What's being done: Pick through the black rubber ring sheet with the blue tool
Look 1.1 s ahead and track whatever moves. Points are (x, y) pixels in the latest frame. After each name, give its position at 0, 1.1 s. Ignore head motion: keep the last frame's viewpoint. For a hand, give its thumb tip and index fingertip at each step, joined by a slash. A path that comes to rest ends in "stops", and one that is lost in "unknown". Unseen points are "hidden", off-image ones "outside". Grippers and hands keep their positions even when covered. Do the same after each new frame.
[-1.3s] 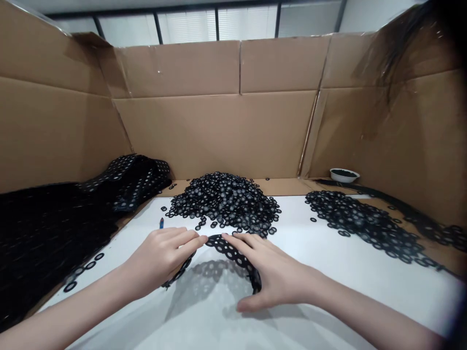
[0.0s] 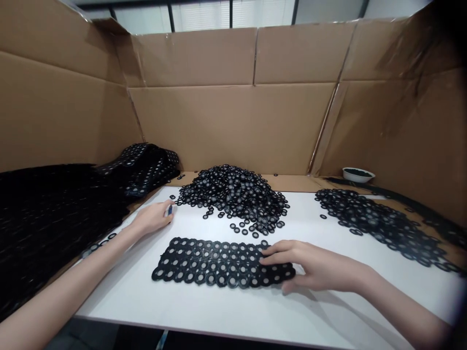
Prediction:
black rubber ring sheet: (221, 263) (223, 253)
small blue tool: (169, 209) (227, 210)
left hand: (171, 214)/(174, 205) (229, 210)/(227, 208)
right hand: (283, 296)/(260, 264) (277, 263)/(278, 245)

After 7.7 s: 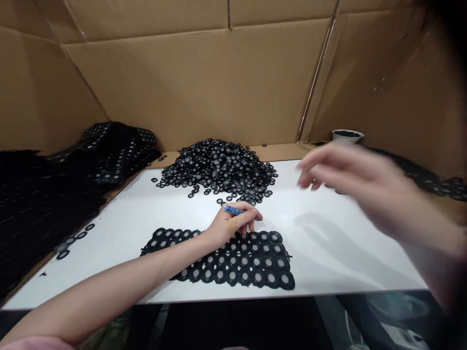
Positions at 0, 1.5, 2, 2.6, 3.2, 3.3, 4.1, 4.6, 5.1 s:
black rubber ring sheet: (219, 261) (216, 248) (216, 250) (215, 251) (215, 251) (215, 251) (215, 251) (215, 255) (214, 255)
small blue tool: (235, 211) (236, 210) (240, 216) (242, 217) (237, 217) (238, 218) (241, 217) (240, 223) (240, 221)
left hand: (259, 211)/(261, 221) (258, 214)/(254, 213) (257, 218)/(256, 222) (263, 220)/(260, 219) (257, 219)/(253, 223) (258, 219)/(254, 224) (253, 215)/(246, 217) (256, 221)/(252, 226) (256, 223)/(252, 229)

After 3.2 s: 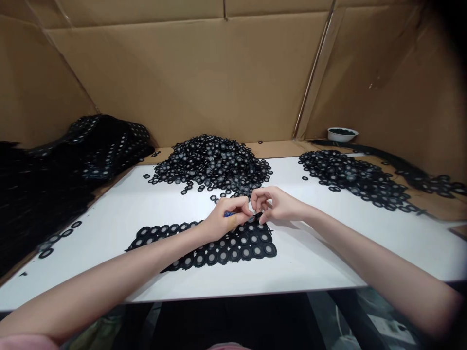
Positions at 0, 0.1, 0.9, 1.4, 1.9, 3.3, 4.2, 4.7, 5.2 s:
small blue tool: (230, 214) (230, 215) (233, 214) (232, 219) (232, 218) (232, 218) (232, 220) (230, 218) (231, 224)
left hand: (250, 215)/(246, 220) (251, 216)/(247, 221) (245, 212)/(239, 214) (249, 218)/(244, 222) (249, 219)/(244, 225) (249, 219)/(243, 223) (250, 222)/(246, 227) (248, 219)/(241, 223) (250, 227)/(246, 231)
right hand: (260, 223)/(257, 210) (260, 224)/(258, 211) (264, 233)/(257, 213) (264, 233)/(258, 213) (263, 233)/(257, 213) (264, 234)/(257, 214) (264, 231)/(255, 212) (268, 245)/(256, 215) (268, 246)/(258, 219)

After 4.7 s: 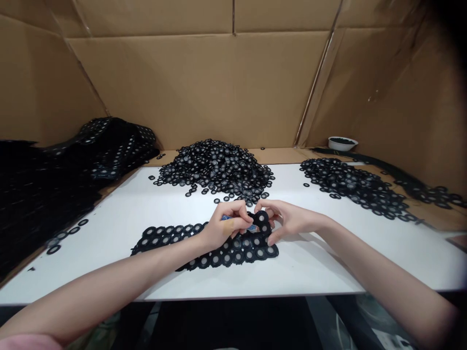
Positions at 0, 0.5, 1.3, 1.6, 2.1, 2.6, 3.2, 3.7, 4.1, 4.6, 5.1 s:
black rubber ring sheet: (209, 255) (209, 256) (208, 257) (209, 257) (208, 256) (206, 257) (202, 246) (203, 244) (203, 243) (206, 253) (208, 249)
small blue tool: (233, 221) (235, 226) (234, 226) (237, 228) (234, 227) (233, 227) (235, 232) (235, 233) (238, 237) (229, 221) (221, 215)
left hand: (251, 222)/(244, 225) (253, 230)/(249, 233) (256, 232)/(251, 236) (259, 236)/(254, 240) (257, 231)/(251, 234) (255, 233)/(248, 233) (258, 241)/(252, 241) (258, 243)/(252, 244) (262, 246)/(257, 249) (248, 226)/(242, 225) (237, 215)/(232, 216)
right hand: (270, 249)/(258, 219) (270, 249)/(260, 223) (271, 251)/(258, 223) (271, 251)/(259, 224) (273, 256)/(260, 222) (275, 259)/(259, 224) (276, 259)/(260, 226) (276, 259)/(261, 227) (276, 260)/(259, 227) (276, 260)/(256, 225) (253, 218)/(255, 221)

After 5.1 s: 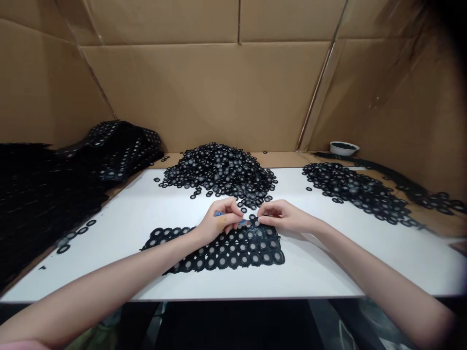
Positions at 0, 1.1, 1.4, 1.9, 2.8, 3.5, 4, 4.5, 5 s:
small blue tool: (228, 217) (229, 218) (228, 218) (228, 220) (231, 220) (230, 220) (231, 223) (232, 225) (234, 228)
left hand: (243, 218)/(238, 218) (248, 219)/(243, 221) (247, 220)/(242, 222) (246, 222)/(243, 226) (249, 225)/(247, 230) (249, 224)/(244, 226) (251, 228)/(245, 230) (251, 231)/(247, 235) (255, 235)/(252, 239)
right hand: (258, 220)/(260, 223) (260, 224)/(259, 223) (262, 223)/(260, 224) (263, 224)/(261, 224) (267, 223)/(262, 226) (259, 237)/(263, 228) stops

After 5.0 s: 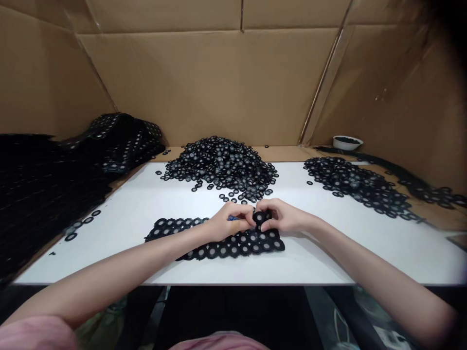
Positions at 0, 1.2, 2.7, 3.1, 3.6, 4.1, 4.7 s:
small blue tool: (233, 219) (231, 224) (234, 226) (233, 221) (232, 222) (231, 228) (231, 231)
left hand: (253, 226)/(251, 230) (251, 229)/(246, 232) (255, 236)/(252, 239) (252, 228)/(248, 230) (252, 225)/(247, 228) (250, 235)/(245, 237) (253, 239)/(249, 244)
right hand: (259, 228)/(261, 221) (264, 244)/(262, 222) (266, 246)/(262, 223) (263, 241)/(256, 214) (267, 248)/(254, 212) (266, 248)/(254, 214) (269, 249)/(259, 219)

